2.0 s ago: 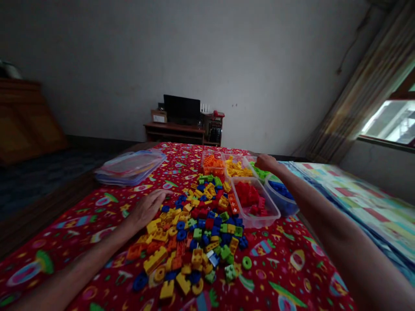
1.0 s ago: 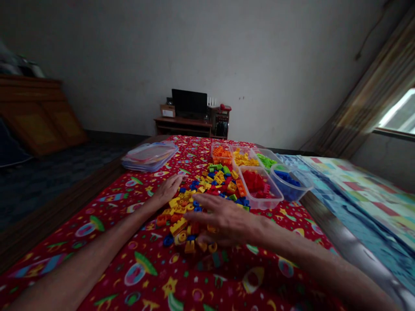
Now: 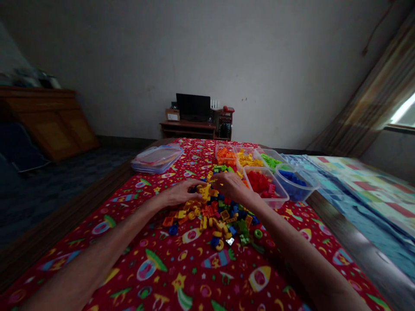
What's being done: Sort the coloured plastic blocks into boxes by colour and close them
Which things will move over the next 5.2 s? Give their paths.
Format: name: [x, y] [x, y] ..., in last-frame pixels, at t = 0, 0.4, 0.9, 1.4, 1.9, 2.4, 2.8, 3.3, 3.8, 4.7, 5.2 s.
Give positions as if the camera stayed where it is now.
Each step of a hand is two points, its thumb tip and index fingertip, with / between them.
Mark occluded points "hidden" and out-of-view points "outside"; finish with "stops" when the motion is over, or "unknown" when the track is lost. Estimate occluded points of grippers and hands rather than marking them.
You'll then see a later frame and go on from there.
handful of yellow blocks: [205, 188] [205, 187] [215, 181] [221, 174] [220, 178] [217, 180] [245, 151] hidden hidden hidden hidden
handful of yellow blocks: hidden hidden hidden hidden hidden hidden hidden hidden [203, 187] [214, 185] [199, 189]
left hand: [203, 196]/[207, 186] [202, 193]/[206, 183] [201, 178]/[202, 176] [205, 186]/[205, 182] [206, 186]/[204, 174] [212, 184]/[211, 179] [205, 185]/[207, 181] [203, 194]/[208, 186] [194, 187]/[204, 182] [193, 190]/[200, 186] [196, 190]/[196, 190]
right hand: [214, 185]/[211, 183] [211, 191]/[207, 185] [213, 181]/[212, 178] [219, 175]/[218, 171] [220, 183]/[216, 174] [220, 183]/[216, 184] [245, 150]/[244, 147] [218, 187]/[214, 184] [223, 187]/[215, 187] [224, 186]/[222, 191] [206, 187]/[201, 185]

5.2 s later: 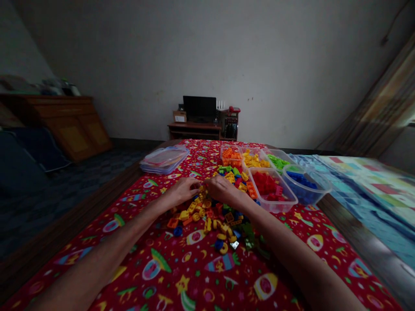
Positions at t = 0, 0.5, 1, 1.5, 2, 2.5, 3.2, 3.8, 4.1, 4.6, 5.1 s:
pile of mixed coloured blocks: [215, 214] [215, 214] [215, 214] [215, 214] [218, 203] [218, 215] [218, 215] [218, 215] [227, 209] [221, 196] [224, 203]
handful of yellow blocks: [204, 189] [215, 176] [251, 154] hidden hidden hidden hidden hidden hidden hidden hidden
handful of yellow blocks: hidden hidden hidden hidden hidden [211, 196] [211, 191] [213, 191] [243, 163] [246, 164] hidden
left hand: [201, 190]/[200, 191] [205, 180]/[203, 179] [177, 206]/[184, 192] [189, 197]/[197, 189] [194, 192]/[200, 185] [201, 207]/[207, 200] [210, 193]/[207, 194] [215, 191]/[215, 192] [223, 197]/[226, 196] [236, 235]/[242, 225] [217, 201]/[222, 197]
right hand: [211, 188]/[206, 186] [215, 179]/[217, 180] [248, 150]/[249, 147] [196, 241]/[194, 230] [204, 216]/[205, 209] [221, 193]/[220, 196] [218, 197]/[213, 188] [218, 194]/[218, 194] [242, 162]/[242, 165] [247, 164]/[245, 165] [247, 196]/[242, 189]

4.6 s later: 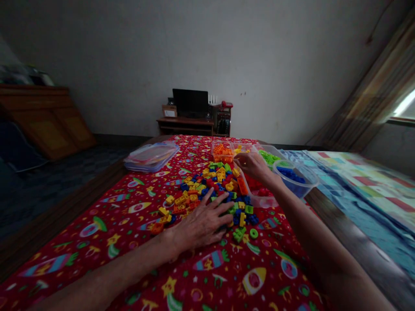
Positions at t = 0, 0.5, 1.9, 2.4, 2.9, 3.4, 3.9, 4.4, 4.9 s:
pile of mixed coloured blocks: [211, 194] [214, 201] [208, 206] [199, 206] [206, 200] [209, 205] stops
small red block: hidden hidden hidden [200, 194] [224, 169] [241, 160] hidden hidden hidden
small red block: hidden hidden hidden hidden hidden hidden hidden [213, 188] [237, 164]
left hand: [226, 234]/[232, 223] [207, 199]/[213, 195] [197, 183]/[201, 176] [192, 161]/[196, 160] [211, 164]/[216, 160] [206, 170]/[217, 165] [204, 176]/[213, 174] [197, 179]/[204, 179] [203, 169]/[202, 171]
right hand: [238, 160]/[235, 162] [237, 193]/[233, 186] [215, 174]/[213, 171] [202, 195]/[201, 194] [224, 168]/[221, 171] [242, 156]/[237, 159] [234, 173]/[228, 175] [214, 188]/[212, 188] [237, 162]/[236, 162]

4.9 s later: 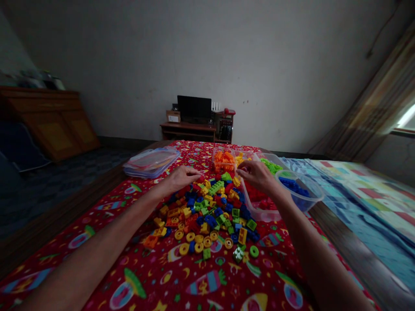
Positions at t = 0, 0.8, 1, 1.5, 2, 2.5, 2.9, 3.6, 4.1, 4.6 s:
small red block: hidden [227, 180] [251, 175] hidden hidden hidden hidden hidden hidden hidden
long green block: [217, 187] [217, 187] [217, 187] [217, 187] [218, 185] [266, 153] hidden hidden hidden hidden
handful of green blocks: hidden hidden hidden hidden hidden hidden hidden [198, 202] [194, 192] [203, 198]
left hand: [203, 177]/[202, 179] [217, 182]/[213, 190] [208, 180]/[209, 183] [206, 195]/[210, 188] [205, 197]/[209, 189] [200, 197]/[206, 192] [198, 204]/[199, 197] [198, 206]/[197, 202] [190, 192]/[199, 190] [194, 193]/[200, 182]
right hand: [238, 172]/[237, 172] [227, 179]/[224, 180] [253, 176]/[251, 177] [225, 188]/[216, 184] [226, 192]/[218, 187] [267, 156]/[267, 155] [263, 152]/[263, 151] [215, 195]/[212, 199] [201, 214]/[202, 209] [204, 207]/[201, 193]

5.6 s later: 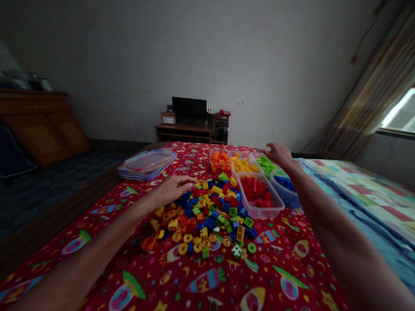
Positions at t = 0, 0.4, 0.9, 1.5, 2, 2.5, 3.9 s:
handful of yellow blocks: hidden [200, 184] [200, 184] [199, 185] [200, 182] [240, 156] hidden
left hand: [194, 185]/[198, 184] [182, 192]/[183, 183] [183, 207]/[184, 188] [191, 199]/[192, 189] [211, 186]/[206, 177] [205, 206]/[210, 196] [178, 214]/[182, 213]
right hand: [263, 150]/[265, 147] [224, 183]/[224, 187] [217, 190]/[211, 184] [212, 189]/[206, 193] [208, 194]/[204, 191] [237, 154]/[237, 149] [207, 199]/[204, 197]

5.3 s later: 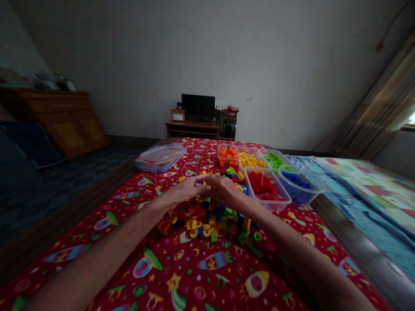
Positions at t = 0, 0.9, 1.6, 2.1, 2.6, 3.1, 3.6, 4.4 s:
left hand: [215, 188]/[215, 178] [185, 173]/[188, 172] [194, 177]/[201, 179] [201, 185]/[203, 183] [204, 183]/[206, 183] [201, 182]/[202, 182] [195, 191]/[199, 186] [214, 186]/[210, 173]
right hand: [208, 192]/[199, 184] [200, 204]/[195, 192] [204, 198]/[199, 193] [231, 182]/[229, 187] [234, 184]/[232, 189] [227, 192]/[225, 192] [227, 194]/[220, 188] [214, 191]/[211, 188]

